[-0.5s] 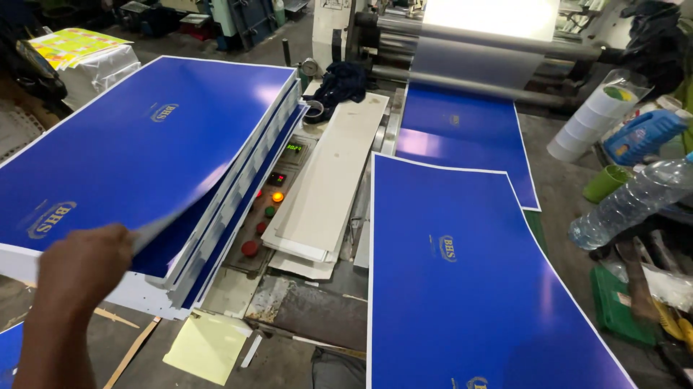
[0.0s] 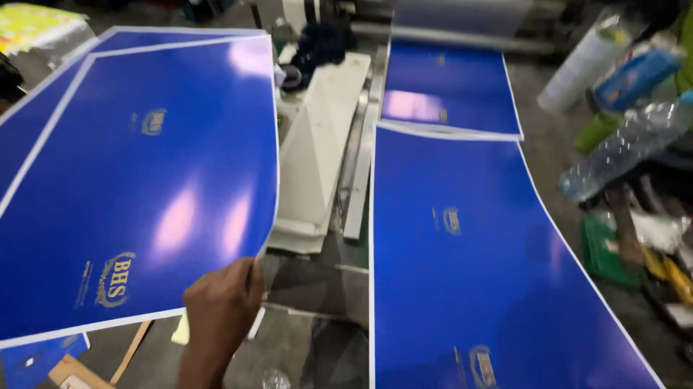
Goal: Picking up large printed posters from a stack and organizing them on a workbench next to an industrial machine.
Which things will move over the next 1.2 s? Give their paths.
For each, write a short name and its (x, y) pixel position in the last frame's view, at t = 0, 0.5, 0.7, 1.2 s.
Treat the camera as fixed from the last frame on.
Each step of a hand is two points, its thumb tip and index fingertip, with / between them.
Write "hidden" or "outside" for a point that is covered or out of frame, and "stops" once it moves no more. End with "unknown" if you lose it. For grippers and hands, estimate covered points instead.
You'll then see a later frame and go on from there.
blue BHS poster: (146, 184) (160, 183) (157, 188) (165, 198)
blue BHS poster: hidden (473, 238) (461, 210) (452, 163)
left hand: (259, 263)/(250, 274) (273, 269)/(268, 273) (278, 269)/(271, 271) (307, 280)/(302, 270)

